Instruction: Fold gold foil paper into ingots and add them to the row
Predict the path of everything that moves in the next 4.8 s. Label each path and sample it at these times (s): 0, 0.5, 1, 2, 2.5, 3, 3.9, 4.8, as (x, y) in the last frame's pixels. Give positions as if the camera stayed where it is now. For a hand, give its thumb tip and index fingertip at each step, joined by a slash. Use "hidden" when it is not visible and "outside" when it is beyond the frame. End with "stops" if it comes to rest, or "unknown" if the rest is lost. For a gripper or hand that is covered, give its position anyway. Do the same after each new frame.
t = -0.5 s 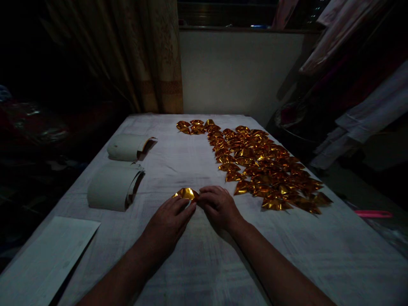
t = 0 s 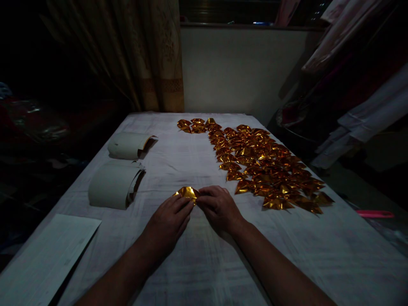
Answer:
left hand: (188, 214)/(196, 202) (188, 215)/(197, 206) (189, 214)/(198, 207) (187, 215)/(194, 213) (174, 209)/(177, 204) (176, 206)/(177, 202) (182, 212)/(185, 206) (183, 214)/(185, 207)
right hand: (199, 202)/(194, 200) (200, 205)/(194, 203) (201, 207)/(193, 203) (201, 211)/(193, 205) (196, 211)/(190, 207) (197, 210)/(190, 204) (194, 215)/(189, 205) (192, 213)/(191, 210)

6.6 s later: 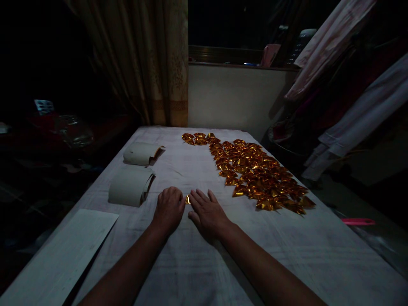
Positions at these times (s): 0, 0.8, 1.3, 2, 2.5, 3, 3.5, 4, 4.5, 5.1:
gold foil paper ingot: (188, 200) (193, 199) (194, 198) (197, 206) (196, 207) (196, 206) stops
left hand: (183, 198)/(182, 202) (184, 207)/(190, 196) (185, 202)/(187, 201) (189, 202)/(189, 199) (188, 202)/(187, 204) (197, 204)/(188, 189) (197, 207)/(188, 187) (184, 197)/(176, 182) (183, 196)/(175, 181) (188, 203)/(188, 196)
right hand: (189, 213)/(187, 197) (195, 212)/(195, 196) (197, 209)/(196, 197) (207, 199)/(208, 201) (197, 220)/(199, 201) stops

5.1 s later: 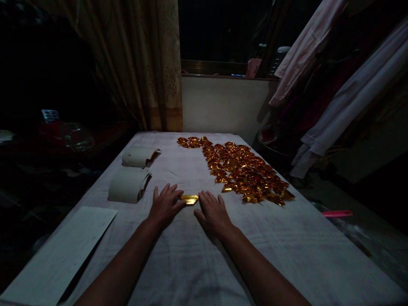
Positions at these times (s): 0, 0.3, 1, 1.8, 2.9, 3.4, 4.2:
left hand: (181, 200)/(182, 194) (183, 203)/(182, 200) (188, 200)/(186, 202) (183, 200)/(184, 197) (185, 201)/(186, 199) (182, 202)/(185, 198) (182, 198)/(181, 203)
right hand: (197, 210)/(198, 195) (199, 199)/(197, 191) (201, 196)/(197, 197) (201, 199)/(196, 196) stops

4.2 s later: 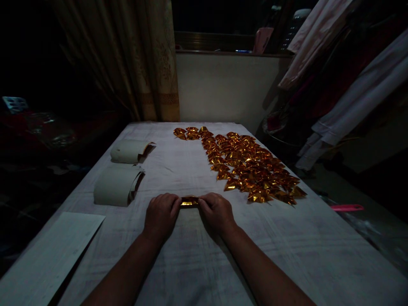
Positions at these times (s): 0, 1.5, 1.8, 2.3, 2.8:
gold foil paper ingot: (189, 202) (188, 198) (187, 195) (191, 145) (192, 142)
left hand: (179, 199)/(178, 204) (178, 198)/(177, 204) (178, 192)/(177, 198) (170, 175)/(173, 183) (170, 174)/(172, 183)
right hand: (201, 200)/(197, 202) (200, 199)/(197, 197) (199, 197)/(198, 200) (201, 145)/(202, 148) (201, 140)/(203, 142)

